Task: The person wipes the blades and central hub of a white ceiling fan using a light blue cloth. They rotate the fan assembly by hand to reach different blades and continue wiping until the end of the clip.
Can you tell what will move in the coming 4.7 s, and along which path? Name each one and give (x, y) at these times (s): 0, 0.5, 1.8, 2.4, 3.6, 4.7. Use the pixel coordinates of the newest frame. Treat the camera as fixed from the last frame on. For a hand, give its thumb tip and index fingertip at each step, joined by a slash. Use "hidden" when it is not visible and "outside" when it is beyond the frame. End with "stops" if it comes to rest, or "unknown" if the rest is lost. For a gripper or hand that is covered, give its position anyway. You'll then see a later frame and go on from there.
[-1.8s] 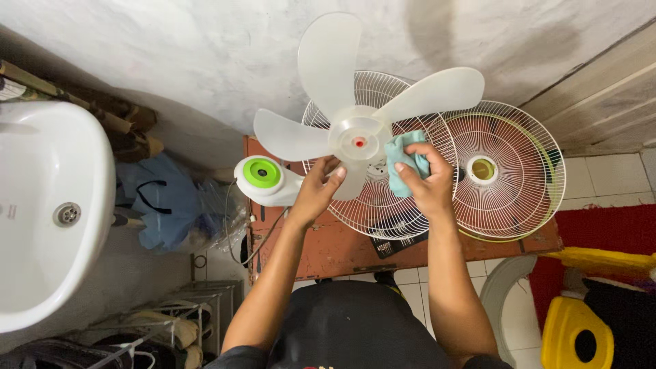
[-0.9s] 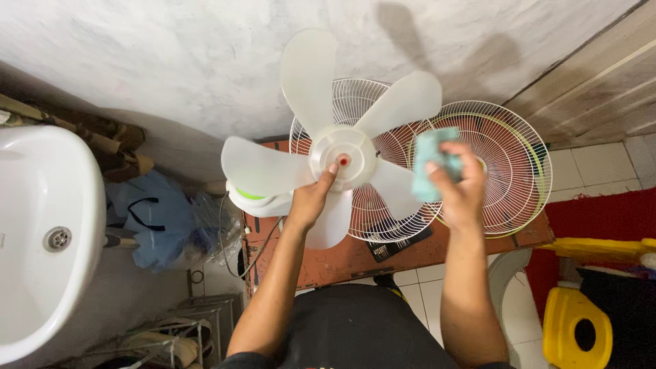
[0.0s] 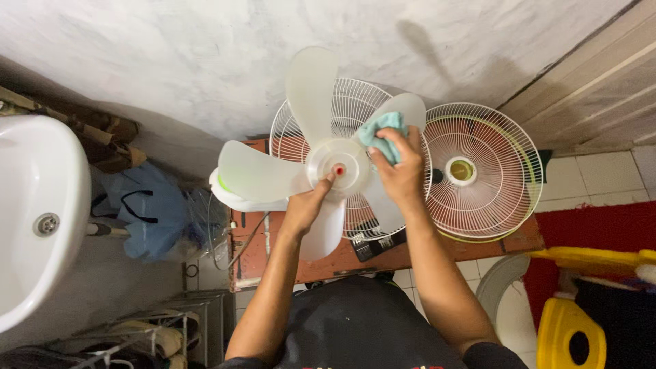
white five-blade fan propeller: (338, 168) (396, 177) (429, 194) (435, 198) (445, 202) (426, 203)
light blue cloth: (381, 134) (450, 141) (505, 152) (513, 140) (486, 164) (513, 142)
left hand: (331, 175)/(335, 171) (393, 185)/(391, 179) (434, 204)/(420, 203) (438, 207)/(425, 204) (449, 211)/(436, 202) (427, 214)/(417, 207)
right hand: (374, 149)/(381, 134) (438, 155)/(448, 141) (501, 151)/(498, 138) (496, 142)/(503, 131) (473, 177)/(480, 162) (515, 135)/(512, 125)

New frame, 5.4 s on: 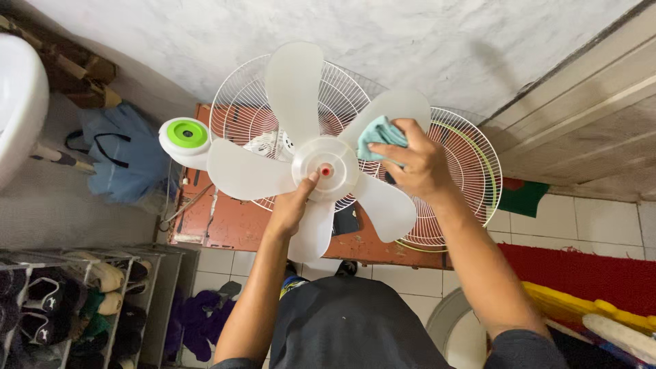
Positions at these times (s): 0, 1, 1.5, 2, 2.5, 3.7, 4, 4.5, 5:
light blue cloth: (380, 137) (397, 150) (408, 141) (408, 137) (395, 147) (363, 140) (396, 120) (384, 124) (366, 129)
left hand: (314, 174)/(320, 169) (317, 172)/(327, 173) (320, 171)/(327, 168) (317, 173)/(326, 170) (315, 175)/(323, 172) (319, 177)/(321, 176) (319, 178)/(317, 180) (324, 181)/(323, 178) (326, 183)/(323, 180)
right hand: (380, 158)/(373, 149) (386, 158)/(393, 146) (403, 149)/(397, 147) (401, 144)/(397, 144) (386, 149)/(383, 150) (355, 159)/(356, 140) (377, 135)/(386, 119) (368, 138)/(375, 121) (357, 145)/(362, 127)

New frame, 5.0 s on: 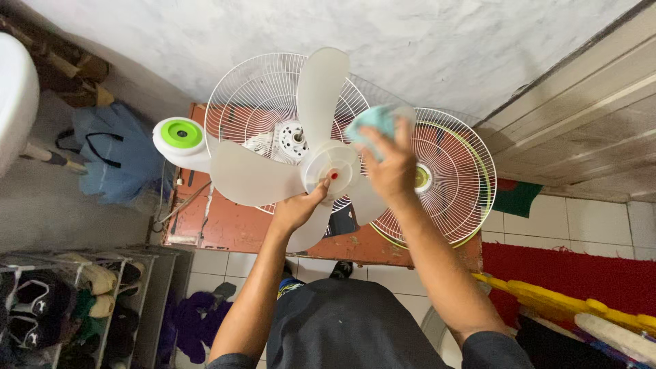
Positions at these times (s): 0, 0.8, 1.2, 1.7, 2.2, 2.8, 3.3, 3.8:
white five-blade fan propeller: (331, 172) (328, 174) (347, 190) (350, 190) (353, 191) (348, 187) (350, 185) (342, 193)
light blue cloth: (371, 127) (417, 122) (390, 93) (408, 95) (413, 96) (402, 107) (406, 105) (437, 124)
left hand: (328, 182)/(325, 178) (319, 178)/(322, 171) (336, 197)/(341, 184) (344, 196)/(344, 184) (348, 199)/(348, 185) (345, 196)/(342, 181) (345, 193)/(343, 179) (335, 202)/(334, 188)
right hand: (362, 143)/(368, 125) (402, 140)/(412, 124) (378, 112)/(382, 94) (389, 111)/(399, 97) (394, 107)/(407, 95) (386, 126)/(392, 107) (393, 122)/(400, 105) (426, 123)/(430, 114)

